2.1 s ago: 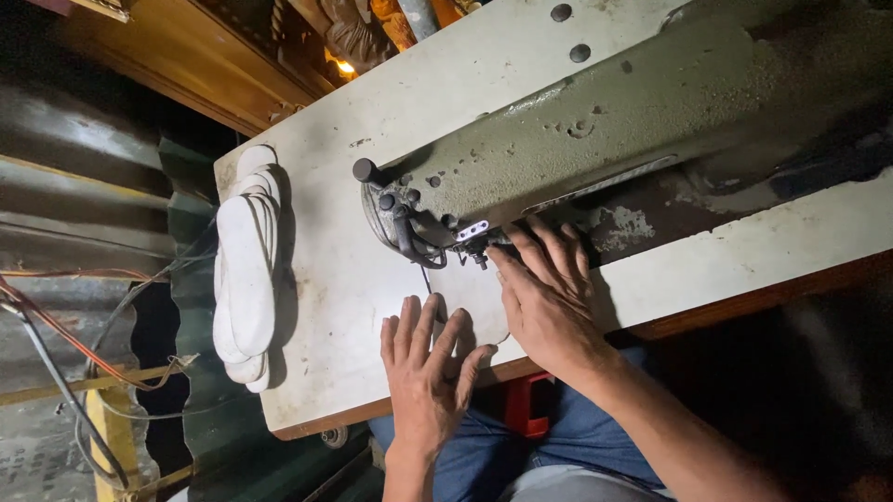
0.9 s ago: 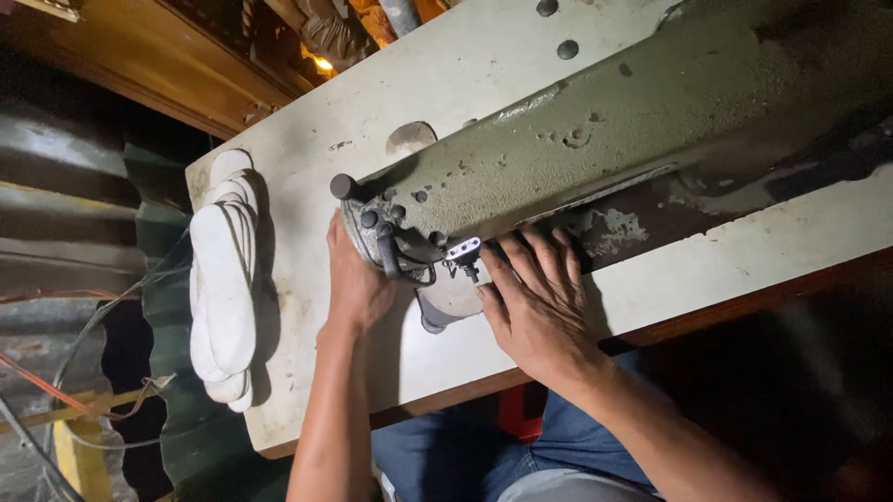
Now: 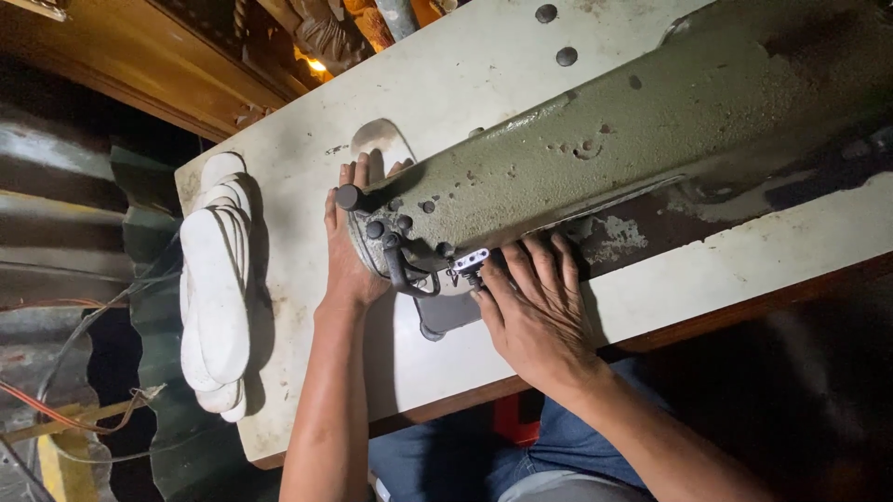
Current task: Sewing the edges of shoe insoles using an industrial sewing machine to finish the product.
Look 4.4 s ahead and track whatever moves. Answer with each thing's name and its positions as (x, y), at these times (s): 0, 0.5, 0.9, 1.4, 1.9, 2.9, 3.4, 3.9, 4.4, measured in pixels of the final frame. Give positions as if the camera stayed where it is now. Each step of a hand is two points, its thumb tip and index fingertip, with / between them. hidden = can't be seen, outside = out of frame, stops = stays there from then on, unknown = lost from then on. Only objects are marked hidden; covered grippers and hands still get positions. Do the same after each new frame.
white shoe insole: (416, 209) (383, 271) (432, 334) (465, 335) (464, 324) (455, 300) (451, 287) (440, 260) (435, 241)
left hand: (433, 230)/(398, 161) (390, 287)/(376, 262) (465, 397)/(432, 364) (525, 443)/(494, 398) (506, 421)/(489, 390) (480, 394)/(472, 371) (480, 374)/(465, 354) (471, 354)/(455, 338) (465, 338)/(449, 320)
right hand: (478, 292)/(485, 264) (488, 290)/(483, 261) stops

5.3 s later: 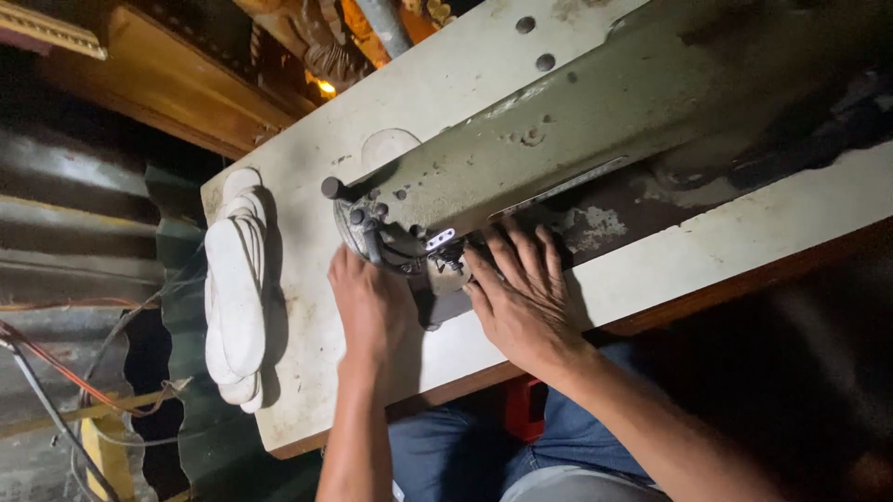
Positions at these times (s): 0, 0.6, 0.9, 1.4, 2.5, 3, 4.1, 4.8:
white shoe insole: (416, 213) (402, 205) (380, 251) (412, 319) (469, 339) (471, 328) (463, 312) (459, 300)
left hand: (382, 277)/(382, 239) (388, 253)/(375, 215) (379, 274)/(362, 247) (447, 380)/(422, 355) (509, 432)/(487, 391) (509, 420)/(491, 386) (492, 398)/(485, 372) (488, 391)/(481, 362)

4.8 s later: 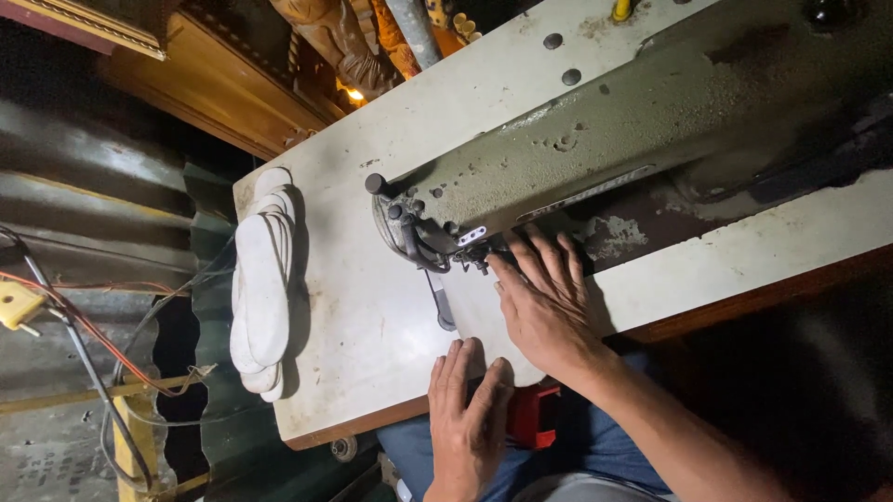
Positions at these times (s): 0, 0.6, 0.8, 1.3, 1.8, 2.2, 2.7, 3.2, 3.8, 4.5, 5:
white shoe insole: (481, 300) (475, 289) (475, 286) (471, 281) (469, 276) (467, 269) (465, 262) (464, 254) (465, 244) (458, 232) (458, 232)
left hand: (506, 390)/(501, 362) (519, 376)/(489, 353) (517, 375)/(488, 350) (513, 367)/(485, 342) (514, 355)/(482, 329) (510, 347)/(482, 322) (501, 338)/(472, 316) (494, 332)/(469, 308) (487, 327)/(459, 290) (479, 312)/(444, 269) (462, 301)/(439, 259)

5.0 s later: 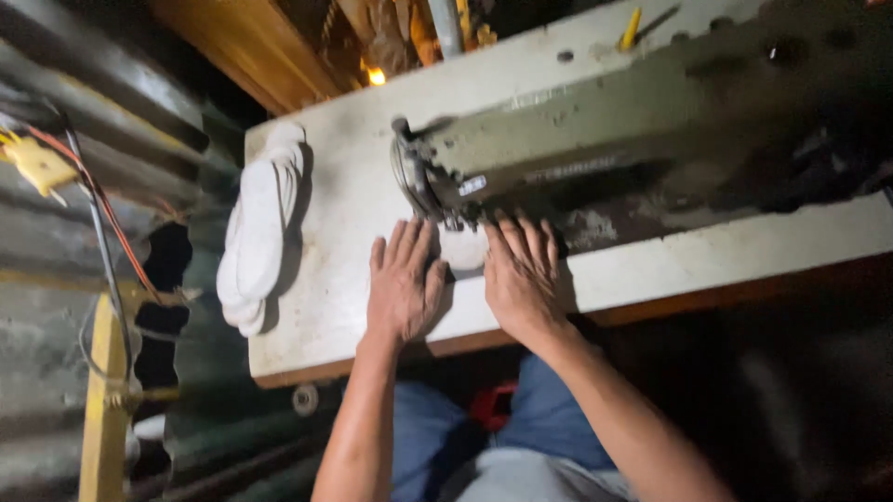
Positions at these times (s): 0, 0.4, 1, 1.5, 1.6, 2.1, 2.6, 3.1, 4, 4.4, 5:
white shoe insole: (452, 198) (451, 192) (447, 178) (432, 173) (431, 175) (390, 196) (428, 271) (458, 295) (457, 278) (456, 270) (455, 261)
left hand: (444, 261)/(430, 223) (442, 257)/(430, 225) (433, 238)/(431, 218) (425, 197)/(433, 167) (425, 198)/(432, 166) (409, 216)/(394, 193) (447, 332)/(427, 296) (486, 385)/(468, 340) (489, 370)/(467, 314) (488, 363)/(464, 310) (483, 352)/(458, 306)

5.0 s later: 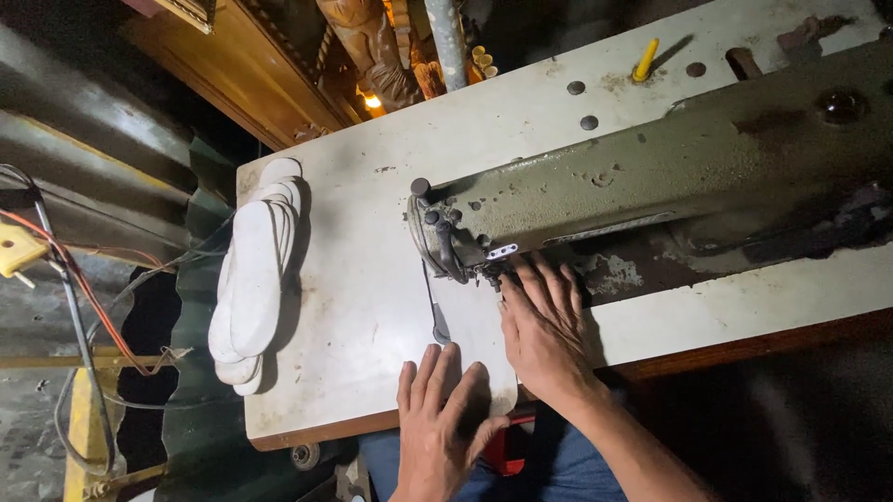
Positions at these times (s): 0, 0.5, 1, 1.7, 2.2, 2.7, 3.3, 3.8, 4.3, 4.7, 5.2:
white shoe insole: (472, 317) (472, 307) (465, 302) (462, 293) (460, 290) (457, 286) (454, 279) (451, 272) (450, 263) (450, 257) (447, 248)
left hand: (506, 417)/(478, 367) (494, 413)/(473, 368) (490, 402)/(470, 361) (489, 390)/(469, 351) (488, 380)/(468, 342) (481, 373)/(463, 337) (479, 362)/(458, 326) (477, 352)/(454, 317) (476, 342)/(447, 306) (481, 336)/(446, 299) (479, 326)/(445, 289)

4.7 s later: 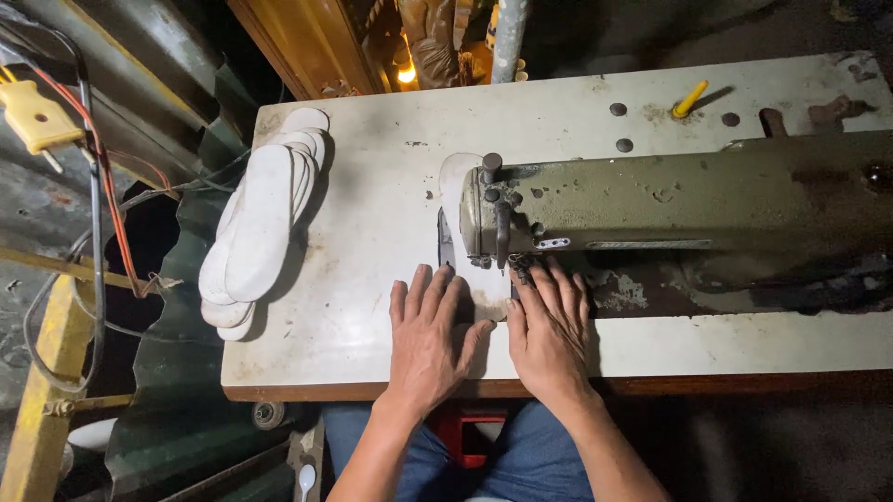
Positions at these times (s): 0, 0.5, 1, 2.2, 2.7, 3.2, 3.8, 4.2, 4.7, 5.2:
white shoe insole: (474, 240) (473, 230) (472, 223) (476, 203) (471, 202) (441, 208) (419, 295) (453, 330) (474, 343) (484, 344)
left hand: (490, 323)/(460, 281) (489, 313)/(460, 271) (487, 305)/(457, 260) (458, 229)/(467, 195) (446, 228)/(459, 190) (439, 229)/(437, 199) (431, 349)/(415, 319) (480, 406)/(462, 371) (481, 432)/(459, 375) (491, 449)/(481, 396)

